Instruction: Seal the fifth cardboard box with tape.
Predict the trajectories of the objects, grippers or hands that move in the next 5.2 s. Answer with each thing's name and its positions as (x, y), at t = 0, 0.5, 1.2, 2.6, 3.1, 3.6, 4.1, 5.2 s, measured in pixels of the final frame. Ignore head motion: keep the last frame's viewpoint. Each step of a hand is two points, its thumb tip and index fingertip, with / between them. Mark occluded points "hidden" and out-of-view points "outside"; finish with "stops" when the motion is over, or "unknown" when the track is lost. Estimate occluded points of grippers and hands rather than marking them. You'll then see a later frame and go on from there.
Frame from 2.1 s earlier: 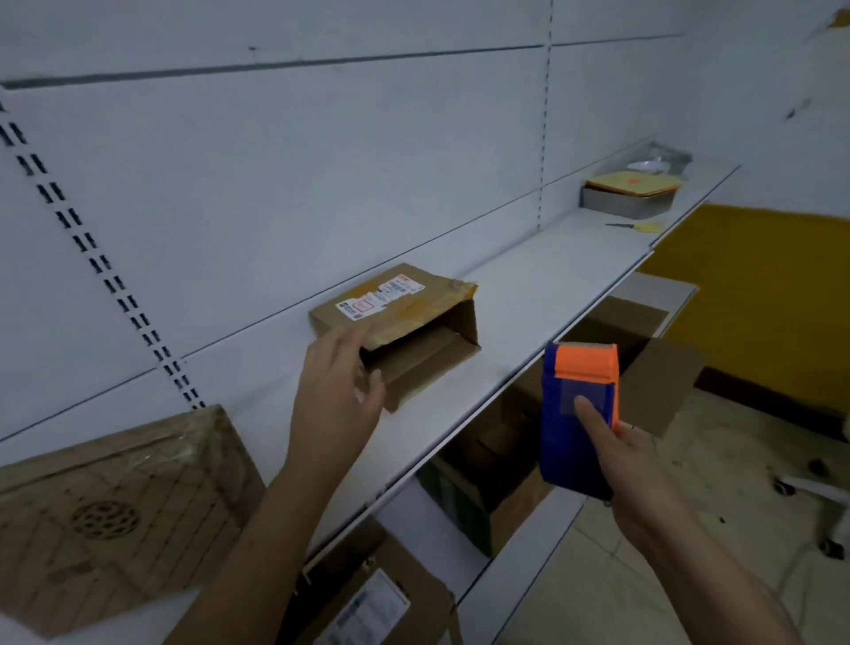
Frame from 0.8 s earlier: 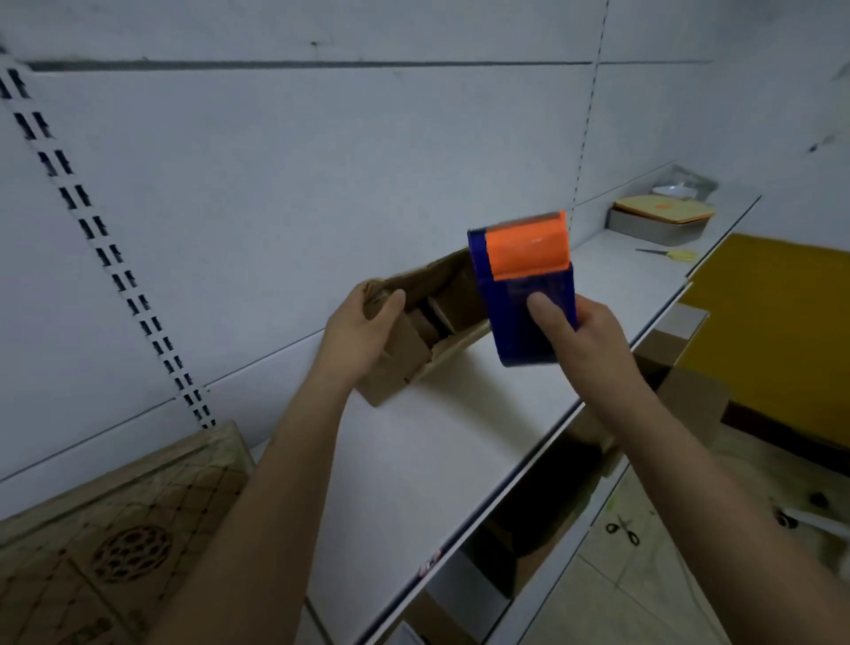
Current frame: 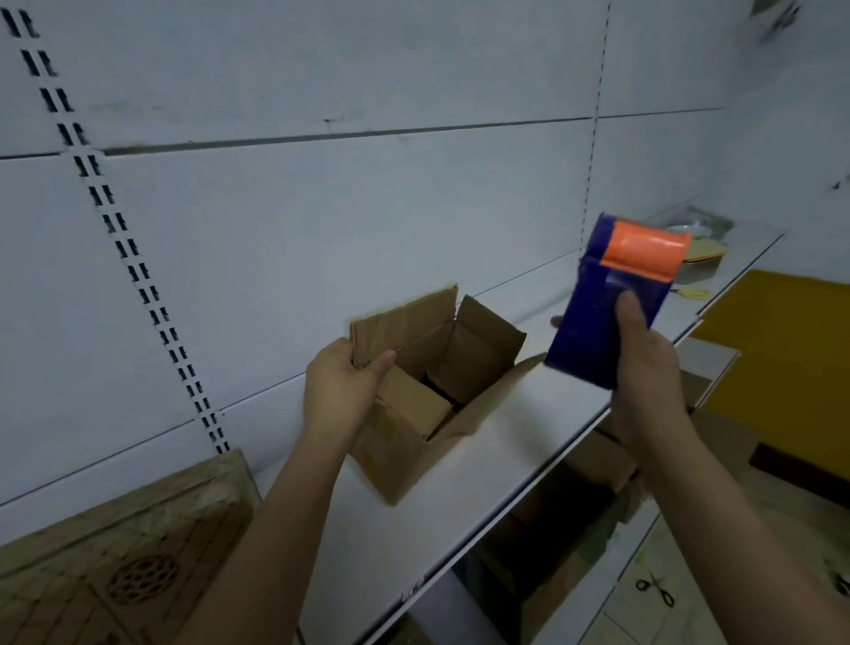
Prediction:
small cardboard box with white shipping label: (436, 392) (456, 414) (460, 425) (468, 427) (455, 428) (455, 428) (455, 428) (478, 463)
blue and orange tape dispenser: (616, 301) (519, 303) (551, 220) (567, 362) (570, 389) (530, 369) (502, 304) (485, 372)
left hand: (390, 345)/(376, 356) (397, 372)/(378, 329) (446, 410)/(431, 415) (474, 391)/(488, 394) (533, 360)/(530, 301) (405, 265)/(404, 263) (400, 315)/(406, 331) (371, 358)/(384, 364)
right hand: (628, 294)/(593, 302) (524, 306)/(510, 317) (542, 216)/(535, 225) (565, 332)/(552, 350) (552, 341)/(546, 381) (523, 343)/(515, 370) (491, 258)/(484, 284) (466, 328)/(462, 354)

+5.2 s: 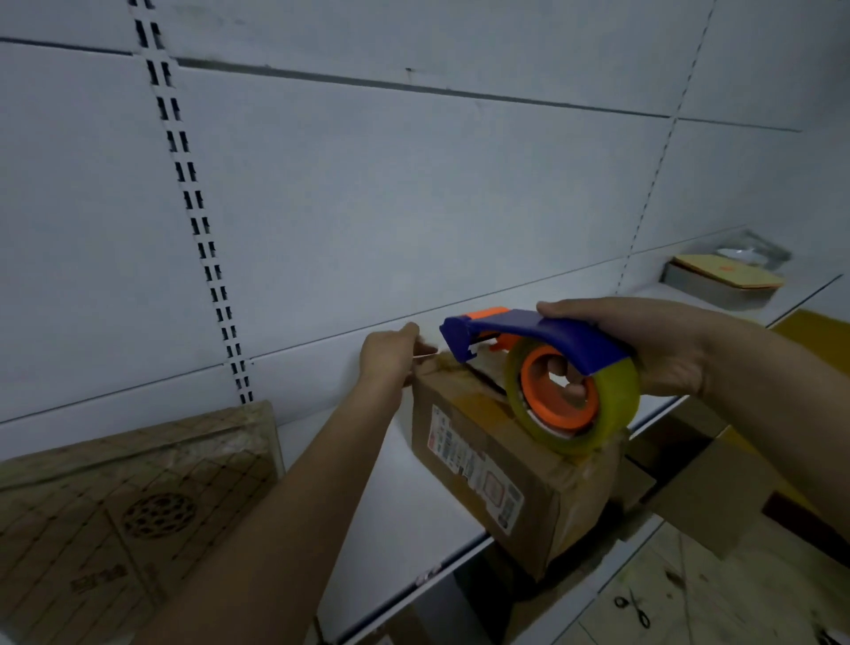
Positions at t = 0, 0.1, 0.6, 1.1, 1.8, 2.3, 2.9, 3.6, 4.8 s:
small cardboard box with white shipping label: (511, 459) (511, 464) (505, 465) (508, 477) (536, 491) (527, 476) (533, 479) (504, 461) (479, 473)
blue and orange tape dispenser: (547, 366) (546, 368) (537, 370) (536, 380) (558, 390) (632, 376) (656, 410) (710, 386) (689, 500)
left hand: (412, 332)/(424, 341) (417, 336)/(427, 345) (407, 375)/(414, 385) (401, 345)/(430, 349) (477, 476)/(461, 378) (474, 467)/(463, 384) (458, 365)/(468, 351) (461, 376)/(450, 385) (536, 399)/(554, 391)
right hand: (536, 314)/(523, 342) (536, 313)/(524, 342) (523, 317)/(518, 352) (537, 323)/(541, 371) (568, 340)/(588, 390) (659, 331)/(659, 376) (638, 355)/(666, 406) (707, 338)/(717, 378) (755, 499)/(664, 498)

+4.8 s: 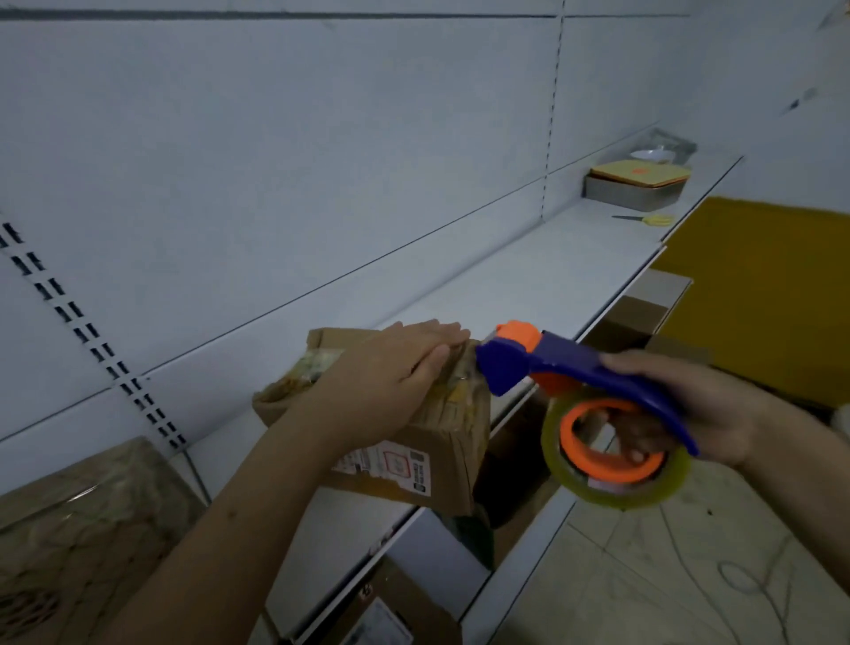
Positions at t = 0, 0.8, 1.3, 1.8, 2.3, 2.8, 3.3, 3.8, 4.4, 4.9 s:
small cardboard box with white shipping label: (405, 432) (402, 424) (389, 394) (399, 393) (390, 381) (386, 372) (391, 366) (344, 365) (359, 365) (359, 365)
blue and orange tape dispenser: (591, 410) (548, 460) (481, 460) (523, 531) (567, 522) (577, 483) (607, 577) (569, 536) (583, 541) (593, 543)
left hand: (445, 344)/(467, 331) (439, 355)/(470, 323) (446, 358)/(424, 307) (439, 372)/(417, 307) (445, 376)/(410, 309) (448, 357)/(411, 306) (441, 389)/(412, 298) (454, 393)/(449, 322) (535, 464)/(559, 453) (544, 425)/(563, 427)
right hand: (641, 396)/(575, 412) (571, 478)/(551, 480) (483, 451)/(472, 480) (518, 517)/(527, 554) (562, 510)/(565, 528) (509, 447)/(567, 474) (593, 544)/(621, 606) (580, 521)/(576, 561) (597, 607)/(593, 550) (579, 587)/(606, 567)

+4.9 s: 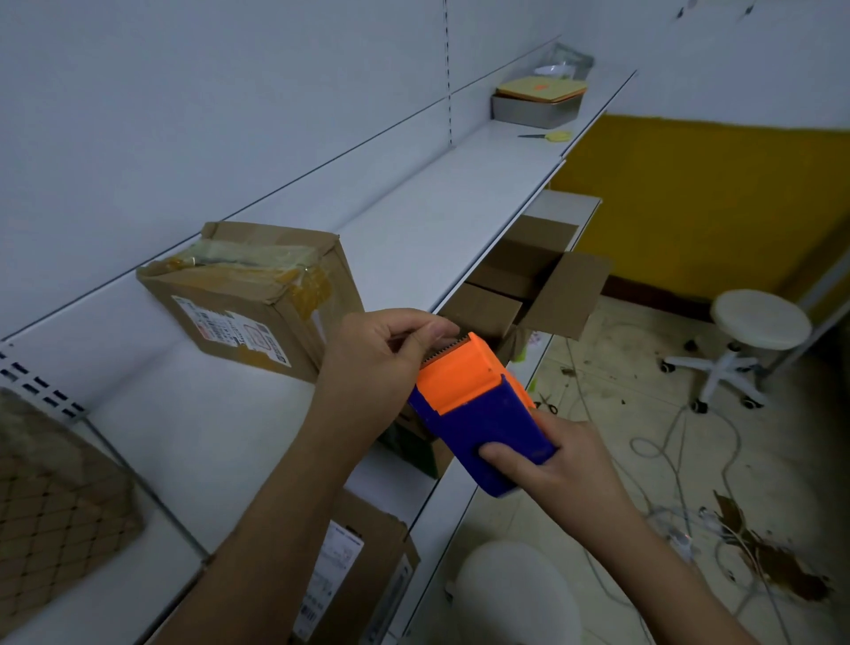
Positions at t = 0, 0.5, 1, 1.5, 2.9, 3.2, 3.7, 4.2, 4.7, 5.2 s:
blue and orange tape dispenser: (481, 412) (502, 433) (489, 388) (495, 383) (406, 357) (413, 381) (428, 317) (426, 211) (414, 162) (393, 182)
left hand: (432, 319)/(450, 319) (393, 286)/(405, 276) (476, 397)/(457, 344) (500, 452)/(483, 404) (399, 349)/(400, 286) (352, 280)/(351, 262) (203, 292)/(193, 272) (185, 321)/(187, 312) (249, 327)/(250, 321) (222, 333)/(232, 330)
right hand: (468, 447)/(494, 430) (504, 446)/(512, 459) (487, 380)/(499, 424) (523, 353)/(496, 381) (397, 319)/(385, 365) (421, 339)/(408, 392) (434, 340)/(447, 321) (422, 219)/(434, 204) (419, 159)/(423, 165) (389, 185)/(402, 190)

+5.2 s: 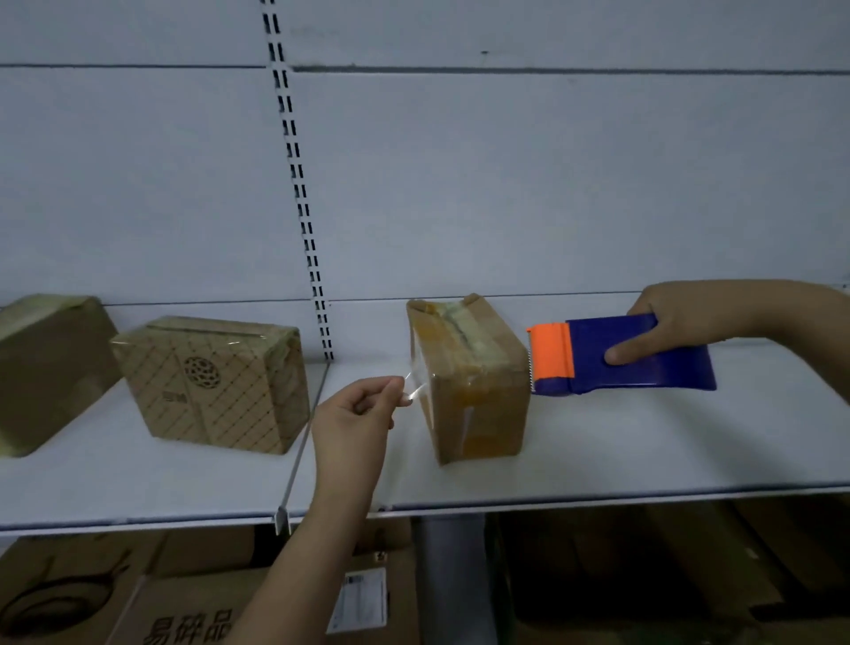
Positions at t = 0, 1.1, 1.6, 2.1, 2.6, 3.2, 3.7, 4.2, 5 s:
small cardboard box with white shipping label: (469, 376) (467, 371) (464, 366) (451, 368) (457, 368) (450, 366) (464, 363) stops
blue and orange tape dispenser: (618, 355) (599, 350) (587, 355) (570, 384) (626, 367) (630, 344) (618, 353) (622, 366) (673, 385)
left hand: (393, 380)/(401, 382) (474, 367)/(478, 334) (497, 355)/(496, 329) (491, 310)/(451, 295) (509, 320)/(458, 296) (449, 297)/(410, 289) (465, 282)/(463, 310) (516, 346)/(497, 309) (690, 402)/(682, 365)
right hand: (602, 358)/(632, 366) (596, 345)/(602, 359) (587, 349)/(592, 369) (577, 391)/(575, 402) (630, 367)/(652, 376) (608, 343)/(658, 337) (611, 342)/(654, 366) (643, 370)/(640, 385) (688, 412)/(698, 406)

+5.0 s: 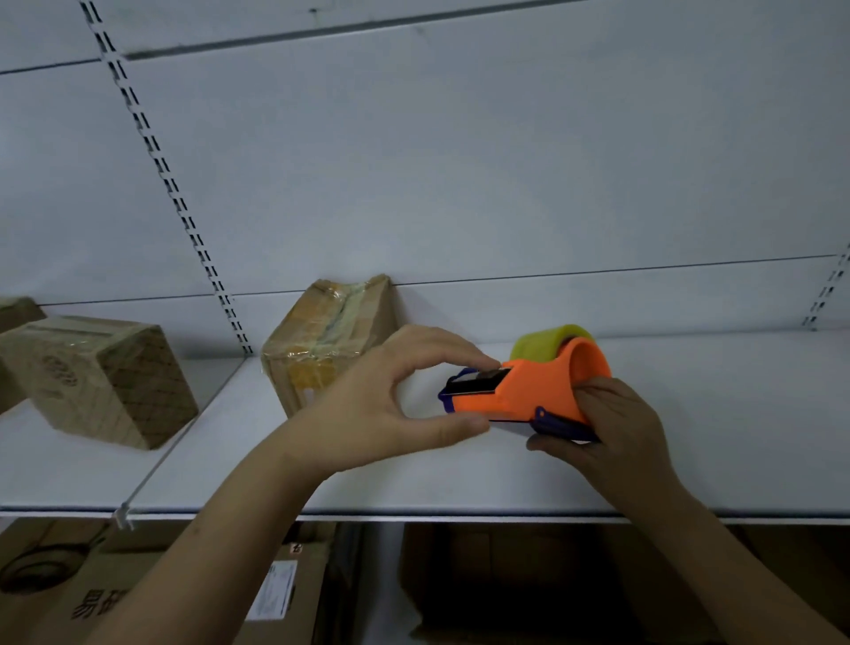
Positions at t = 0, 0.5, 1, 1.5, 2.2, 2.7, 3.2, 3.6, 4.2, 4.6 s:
small cardboard box with white shipping label: (329, 342) (329, 342) (329, 342) (329, 342) (329, 342) (329, 342) (351, 355) (391, 389) (411, 375) (411, 375)
blue and orange tape dispenser: (531, 386) (544, 408) (546, 405) (574, 371) (611, 364) (662, 351) (615, 361) (614, 362) (593, 375) (558, 376)
left hand: (478, 412)/(490, 366) (492, 382)/(514, 370) (418, 295)/(442, 295) (444, 343)/(463, 329) (567, 488)/(590, 401) (551, 490)/(552, 430) (377, 355)/(342, 333) (283, 368)/(357, 330) (512, 389)/(531, 355) (541, 406)/(539, 388)
right hand: (528, 420)/(571, 411) (549, 450)/(576, 428) (556, 440)/(584, 445) (562, 391)/(604, 421) (592, 374)/(597, 369) (647, 348)/(642, 352) (587, 380)/(592, 378) (597, 384)/(588, 368) (577, 389)/(573, 373) (567, 389)/(543, 375)

